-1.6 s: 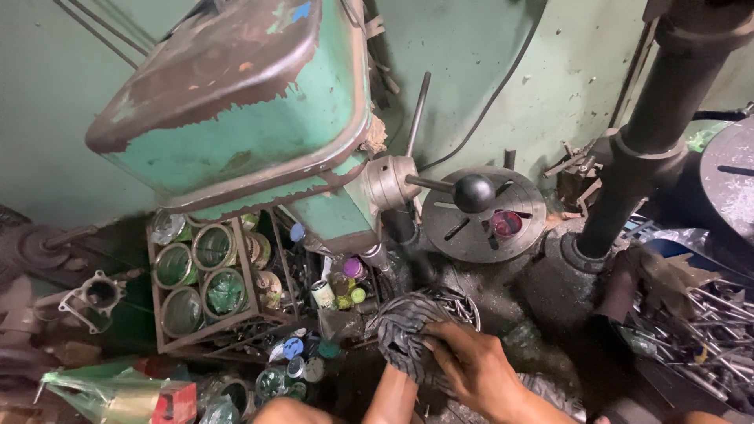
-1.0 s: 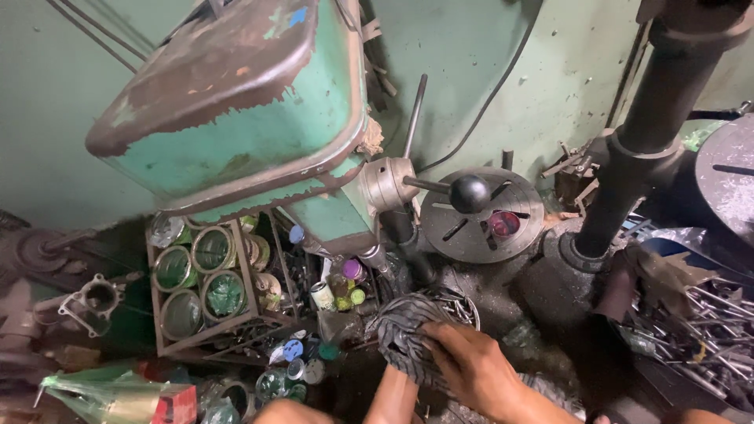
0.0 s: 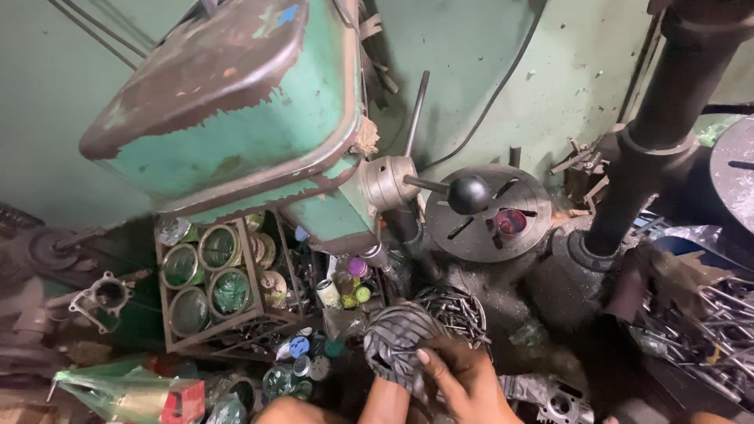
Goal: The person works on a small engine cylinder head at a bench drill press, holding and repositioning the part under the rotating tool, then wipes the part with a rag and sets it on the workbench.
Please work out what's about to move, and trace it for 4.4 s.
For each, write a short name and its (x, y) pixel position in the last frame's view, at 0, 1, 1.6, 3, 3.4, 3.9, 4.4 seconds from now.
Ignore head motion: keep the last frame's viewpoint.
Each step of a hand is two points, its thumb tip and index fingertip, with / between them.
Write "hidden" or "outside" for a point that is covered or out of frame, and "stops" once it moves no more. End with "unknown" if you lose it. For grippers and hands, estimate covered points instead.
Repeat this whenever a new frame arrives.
grey striped rag: (401, 342) (404, 337) (445, 315) (510, 311) (503, 300) (454, 302) (443, 312)
finned metal cylinder head: (551, 399) (551, 399) (551, 399) (551, 399) (551, 399) (542, 381) (537, 376)
left hand: (420, 325)/(422, 330) (427, 346)/(434, 340) (420, 296)/(447, 289) (502, 282)/(506, 278) (481, 261)/(489, 256) (435, 291)/(438, 264) (437, 294)/(444, 281)
right hand: (427, 358)/(422, 353) (429, 360)/(428, 344) (467, 322)/(474, 280) outside outside (533, 387)/(556, 365) (516, 423)/(538, 385)

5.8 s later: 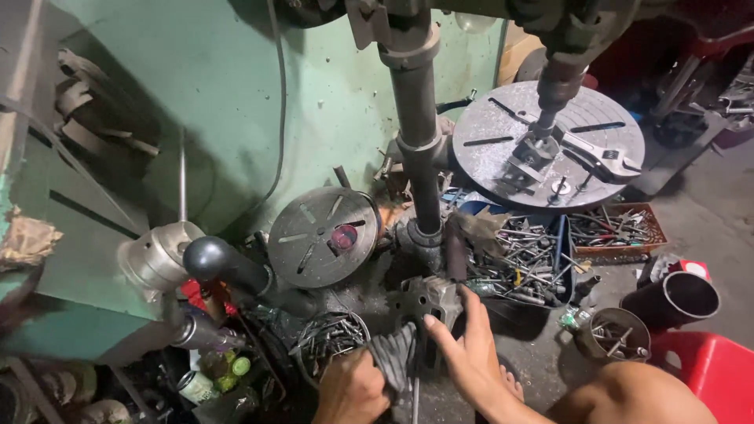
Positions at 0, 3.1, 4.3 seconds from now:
grey striped rag: (395, 356) (313, 371) (382, 402)
finned metal cylinder head: (429, 312) (405, 383) (398, 340)
left hand: (379, 416)/(375, 409) (316, 403)/(312, 368) (377, 373)/(391, 366)
right hand: (431, 319)/(460, 284) (426, 345)/(396, 334) (392, 385)/(402, 318)

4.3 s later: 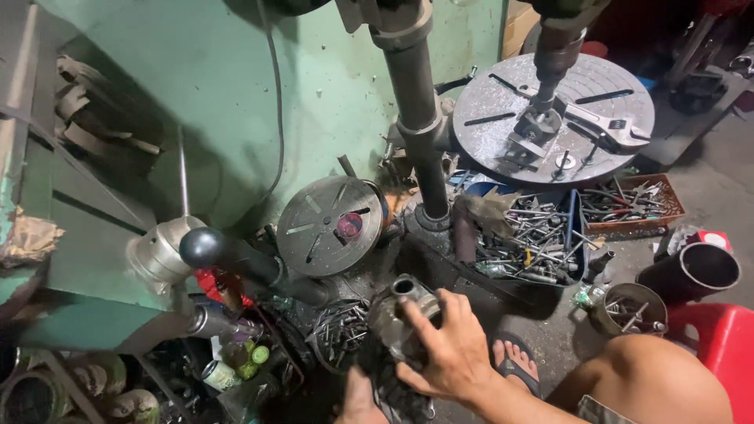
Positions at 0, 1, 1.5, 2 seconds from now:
grey striped rag: (395, 383) (319, 362) (340, 369) (365, 378)
finned metal cylinder head: (404, 320) (408, 353) (399, 357) (406, 338)
left hand: (388, 356)/(402, 349) (278, 342)/(299, 326) unknown
right hand: (401, 365)/(407, 299) (431, 314)/(402, 324) (424, 321)/(403, 306) (414, 340)/(428, 292)

